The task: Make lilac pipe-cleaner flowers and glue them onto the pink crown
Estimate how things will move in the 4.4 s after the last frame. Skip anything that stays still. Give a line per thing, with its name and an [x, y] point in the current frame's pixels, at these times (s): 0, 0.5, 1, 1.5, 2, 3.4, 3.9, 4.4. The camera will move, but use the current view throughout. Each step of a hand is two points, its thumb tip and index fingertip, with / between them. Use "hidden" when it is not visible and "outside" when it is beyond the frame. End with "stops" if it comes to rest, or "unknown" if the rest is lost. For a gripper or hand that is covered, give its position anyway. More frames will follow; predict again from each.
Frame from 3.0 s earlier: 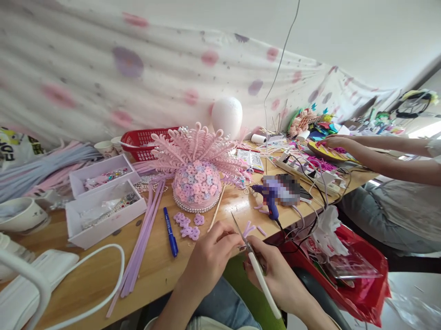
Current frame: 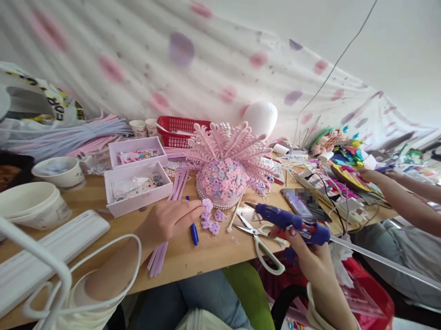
blue hot glue gun: [293, 225] [258, 222] [263, 218] [299, 215] [301, 218] hidden [293, 218] [297, 223]
lilac pipe-cleaner flower: [207, 205] [210, 208] [208, 208] [202, 196] [202, 193] [205, 195] hidden hidden
left hand: [192, 215]/[207, 211] [190, 223]/[212, 215] [197, 211]/[206, 211] [200, 197]/[198, 197] [197, 193]/[199, 194] [199, 218]/[206, 194] [197, 205]/[200, 202] [200, 206]/[194, 208]
right hand: [282, 225]/[274, 234] [248, 232]/[245, 238] [252, 222]/[246, 229] [293, 211]/[287, 222] [298, 212]/[294, 221] unknown

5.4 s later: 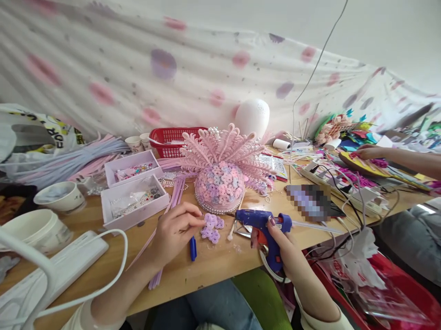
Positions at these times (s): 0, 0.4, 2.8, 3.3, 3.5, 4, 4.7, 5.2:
blue hot glue gun: [265, 225] [257, 230] [303, 215] [302, 212] [308, 219] [300, 232] [277, 229] [278, 231]
lilac pipe-cleaner flower: [209, 220] [211, 222] [205, 200] hidden hidden hidden hidden hidden
lilac pipe-cleaner flower: hidden hidden [205, 224] [205, 224] [205, 224] [204, 227] [209, 208] [213, 210]
left hand: [202, 218]/[204, 224] [204, 224]/[209, 227] [207, 202]/[198, 204] [207, 222]/[208, 219] [206, 221]/[208, 222] [205, 226]/[203, 224] [208, 212]/[213, 203] [213, 212]/[216, 202]
right hand: [265, 216]/[256, 235] [253, 231]/[250, 241] [303, 206]/[295, 214] [305, 208]/[296, 216] [310, 212]/[300, 220] [296, 227]/[298, 235] [275, 225]/[267, 229] [276, 225]/[267, 224]

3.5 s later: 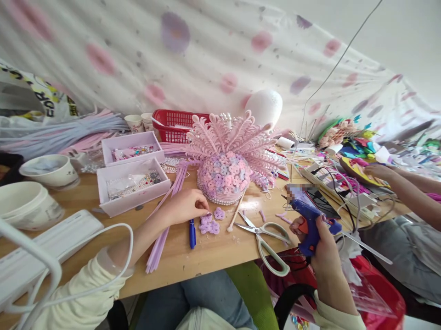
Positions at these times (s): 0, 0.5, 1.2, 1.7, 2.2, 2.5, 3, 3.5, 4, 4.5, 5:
blue hot glue gun: [311, 218] [303, 230] [280, 226] [281, 228] [274, 227] [276, 224] [277, 220] [280, 229] [272, 230] [272, 228] [304, 224]
lilac pipe-cleaner flower: [207, 217] [206, 217] [215, 198] [219, 201] [228, 212] [229, 213] [226, 203] [226, 208] [228, 212] [229, 212] [218, 201]
left hand: [207, 212]/[209, 213] [207, 217]/[204, 214] [213, 203]/[218, 193] [218, 203]/[221, 193] [227, 214]/[232, 200] [234, 218]/[230, 214] [227, 205]/[218, 204] [209, 210]/[220, 210] [213, 217]/[227, 216] [215, 216]/[224, 215] [213, 199]/[215, 204]
right hand: [314, 212]/[301, 219] [301, 225]/[300, 233] [280, 221]/[268, 224] [282, 222]/[269, 220] [292, 210]/[266, 235] [292, 206]/[268, 229] [291, 205]/[267, 222] [282, 225]/[269, 236] [268, 230]/[262, 249] [269, 228]/[259, 244] [304, 217]/[294, 224]

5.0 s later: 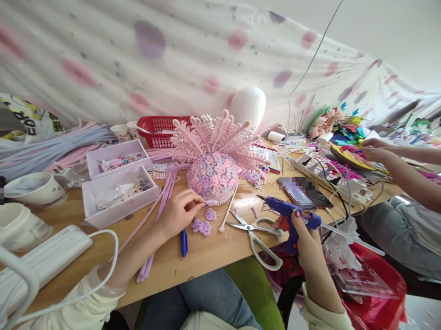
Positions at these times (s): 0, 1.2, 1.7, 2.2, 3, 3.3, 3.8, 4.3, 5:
left hand: [202, 201]/[204, 206] [206, 201]/[198, 204] [200, 198]/[192, 206] [203, 198]/[202, 200] [203, 196]/[200, 198] [207, 195]/[210, 166] [206, 194]/[210, 167] [196, 224]/[195, 226] [243, 175]/[245, 179]
right hand: [291, 210]/[284, 217] [295, 204]/[282, 209] [298, 205]/[280, 212] [297, 207]/[284, 217] [298, 208]/[285, 218] [296, 210]/[284, 219] [295, 210]/[285, 219] [297, 209]/[287, 217] [299, 210]/[285, 222]

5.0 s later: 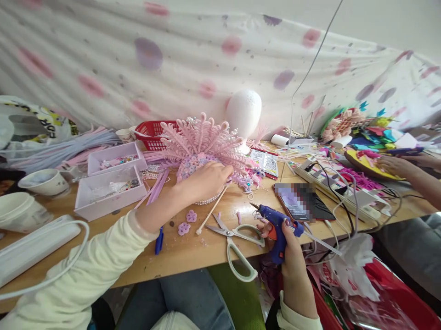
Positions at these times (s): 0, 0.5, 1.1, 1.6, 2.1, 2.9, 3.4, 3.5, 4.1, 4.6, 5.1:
blue hot glue gun: [278, 225] [278, 226] [258, 230] [249, 212] [249, 211] [251, 212] [248, 225] [247, 225] [244, 226] [259, 214] [271, 213]
pink feathered flower crown: [201, 163] [193, 166] [190, 166] stops
lilac pipe-cleaner flower: hidden hidden [186, 220] [183, 207] [186, 204] [200, 212] [189, 220] [188, 220] [187, 220] [177, 208] [178, 199]
left hand: [224, 178]/[227, 182] [204, 186]/[206, 189] [169, 230]/[188, 233] [182, 206]/[180, 204] [187, 208]/[183, 208] [199, 213]/[195, 209] [173, 223]/[186, 225] [173, 223]/[184, 225] [170, 223]/[185, 226] [171, 212]/[174, 211] [175, 196]/[175, 196]
right hand: [280, 218]/[267, 230] [281, 220]/[268, 232] [249, 236]/[247, 240] [243, 214]/[243, 225] [245, 209]/[248, 222] [254, 199]/[241, 221] [245, 225]/[242, 246] [243, 227]/[241, 249] [238, 226]/[238, 244] [263, 209]/[256, 222] [278, 205]/[269, 218]

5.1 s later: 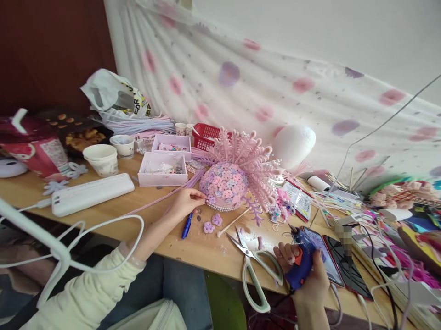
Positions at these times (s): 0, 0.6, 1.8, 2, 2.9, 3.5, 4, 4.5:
blue hot glue gun: [303, 254] [297, 251] [294, 250] [293, 249] [292, 250] [293, 250] [294, 259] [293, 271]
lilac pipe-cleaner flower: [209, 227] [209, 227] [209, 227] [209, 227] [209, 227] [210, 227] [217, 217] [235, 235]
right hand: [315, 249]/[298, 258] [305, 245]/[291, 254] [300, 244]/[286, 253] [299, 245]/[286, 252] [294, 241]/[284, 251] [298, 242]/[284, 254] [294, 255]/[283, 257] [289, 270]/[275, 279]

